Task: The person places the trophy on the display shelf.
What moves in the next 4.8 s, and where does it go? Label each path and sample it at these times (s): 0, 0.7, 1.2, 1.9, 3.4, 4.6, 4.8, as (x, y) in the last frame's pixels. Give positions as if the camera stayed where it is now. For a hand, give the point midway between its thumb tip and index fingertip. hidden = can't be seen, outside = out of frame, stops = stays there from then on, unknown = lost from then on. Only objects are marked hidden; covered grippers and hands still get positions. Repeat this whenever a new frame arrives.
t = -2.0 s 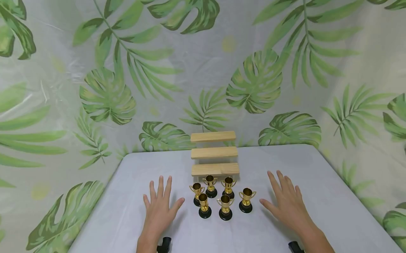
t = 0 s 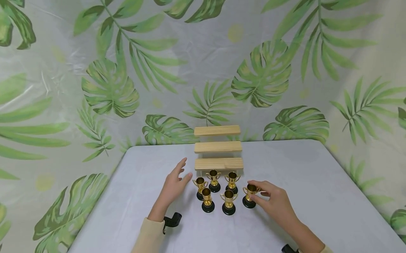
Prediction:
small gold trophy with black base: (250, 196) (250, 196) (249, 195) (248, 190) (247, 170) (240, 155) (237, 152)
right hand: (251, 189) (251, 189) (250, 187) (250, 183) (250, 163) (241, 147) (239, 145)

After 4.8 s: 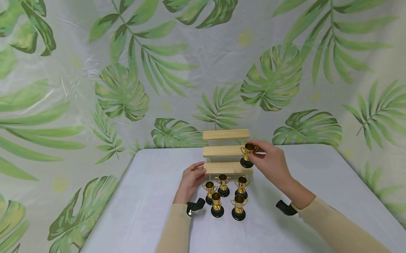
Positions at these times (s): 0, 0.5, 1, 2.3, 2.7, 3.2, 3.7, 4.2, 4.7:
small gold trophy with black base: (247, 156) (240, 150) (233, 143) (219, 128) (215, 125) (211, 121) (211, 123) (210, 126) (210, 126)
right hand: (249, 148) (242, 143) (234, 136) (220, 121) (217, 117) (213, 113) (213, 115) (211, 118) (209, 118)

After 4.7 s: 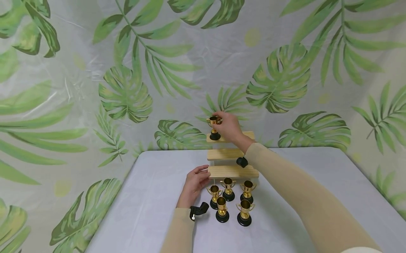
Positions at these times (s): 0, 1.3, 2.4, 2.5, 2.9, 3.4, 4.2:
right hand: (214, 120) (222, 117) (238, 140) (238, 144) (241, 155) (245, 170) (247, 182)

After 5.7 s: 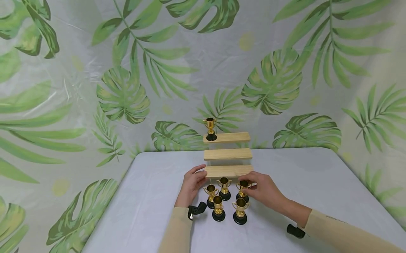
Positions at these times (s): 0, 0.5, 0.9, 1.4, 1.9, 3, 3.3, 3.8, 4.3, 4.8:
small gold trophy with black base: (243, 191) (243, 191) (243, 191) (243, 190) (245, 188) (245, 180) (247, 178) (246, 174) (243, 168) (242, 163)
right hand: (242, 185) (242, 185) (243, 184) (243, 183) (245, 180) (246, 172) (247, 170) (246, 165) (244, 160) (242, 155)

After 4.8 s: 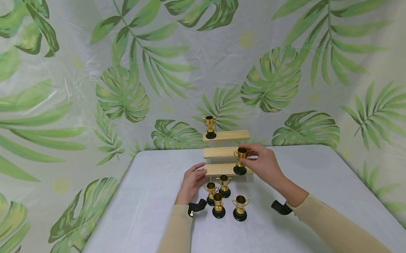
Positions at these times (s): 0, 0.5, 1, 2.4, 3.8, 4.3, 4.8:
small gold trophy with black base: (241, 161) (237, 155) (233, 149) (230, 137) (227, 130) (226, 128) (225, 127)
right hand: (241, 153) (238, 147) (233, 141) (230, 130) (227, 123) (226, 120) (226, 119)

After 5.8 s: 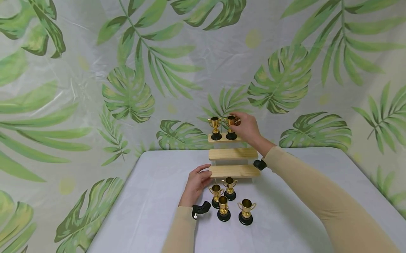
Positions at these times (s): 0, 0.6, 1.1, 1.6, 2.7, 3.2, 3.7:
right hand: (232, 120) (234, 119) (241, 120) (248, 121) (251, 138) (250, 152) (251, 164)

